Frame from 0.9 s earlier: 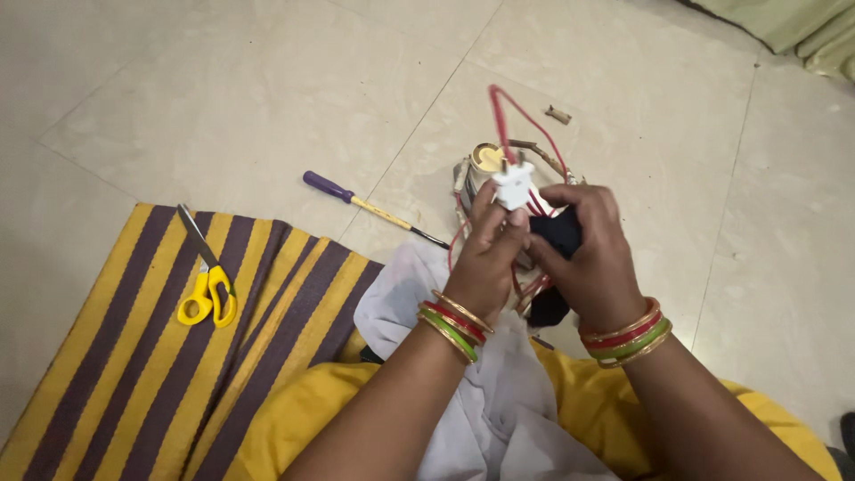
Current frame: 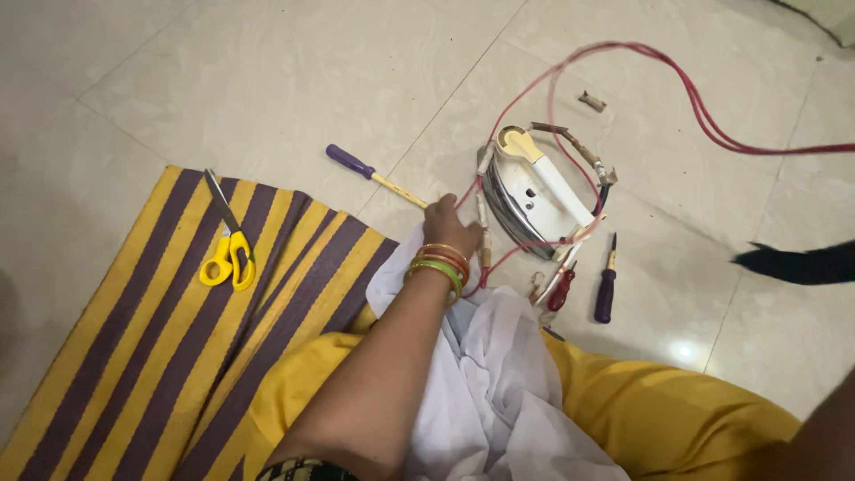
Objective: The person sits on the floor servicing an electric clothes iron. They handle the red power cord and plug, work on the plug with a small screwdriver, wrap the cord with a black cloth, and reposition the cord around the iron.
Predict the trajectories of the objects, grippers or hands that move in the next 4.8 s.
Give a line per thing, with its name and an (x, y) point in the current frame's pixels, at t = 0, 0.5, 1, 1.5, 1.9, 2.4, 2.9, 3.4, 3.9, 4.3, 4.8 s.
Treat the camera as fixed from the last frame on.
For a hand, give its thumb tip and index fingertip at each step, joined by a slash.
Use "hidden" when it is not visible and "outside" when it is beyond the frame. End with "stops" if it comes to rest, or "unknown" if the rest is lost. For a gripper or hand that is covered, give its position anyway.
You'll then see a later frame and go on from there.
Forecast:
red power cord with white plug: (641, 53) (624, 52) (551, 78) (583, 62) (557, 86) (584, 42) (578, 104) (611, 176) (609, 175) (582, 188) (599, 173)
black cloth strip: (802, 263) (780, 265) (660, 249) (619, 269) (644, 227) (708, 230) (633, 288) (676, 223) (566, 267) (608, 300) (572, 229)
left hand: (477, 222)/(453, 194) (478, 236)/(447, 207) (472, 201)/(473, 195) (511, 232)/(514, 226) (524, 237)/(533, 240) (495, 215)/(500, 204) (491, 168)/(480, 127) (556, 216)/(557, 189) (551, 196)/(553, 200) (491, 175)/(496, 175) (557, 204)/(558, 189)
right hand: outside/(837, 166) outside/(836, 167) (714, 164)/(704, 170) (608, 209)/(599, 199) (684, 168)/(675, 164) (797, 160)/(792, 167) (622, 231)/(604, 220) (709, 172)/(697, 166) (545, 232)/(555, 191) (576, 258)/(569, 243) (586, 235)/(586, 214)

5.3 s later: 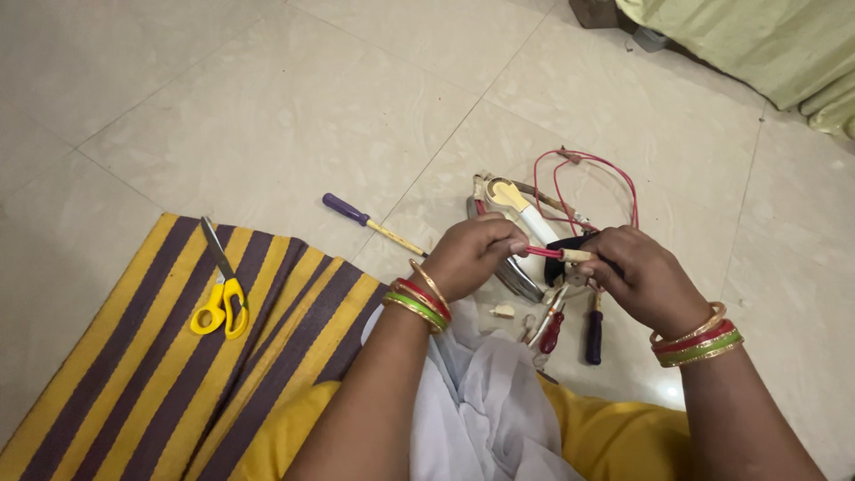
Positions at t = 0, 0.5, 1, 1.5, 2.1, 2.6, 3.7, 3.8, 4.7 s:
red power cord with white plug: (554, 250) (541, 236) (567, 232) (595, 258) (561, 246) (572, 251) (671, 249) (669, 249) (551, 234)
black cloth strip: (558, 261) (533, 244) (593, 250) (659, 256) (600, 313) (605, 339) (532, 329) (531, 324) (580, 302)
left hand: (523, 245)/(521, 249) (480, 227)/(476, 231) (511, 254)/(520, 243) (557, 277)/(568, 244) (529, 249)/(520, 251) (525, 277)/(530, 250) (522, 270)/(514, 253) (520, 268)/(512, 244) (515, 254)/(514, 221)
right hand: (580, 267)/(587, 261) (569, 262)/(570, 251) (604, 232)/(604, 221) (649, 238)/(641, 219) (596, 249)/(595, 236) (583, 262)/(587, 252) (520, 275)/(507, 236) (534, 268)/(519, 233) (586, 239)/(583, 222)

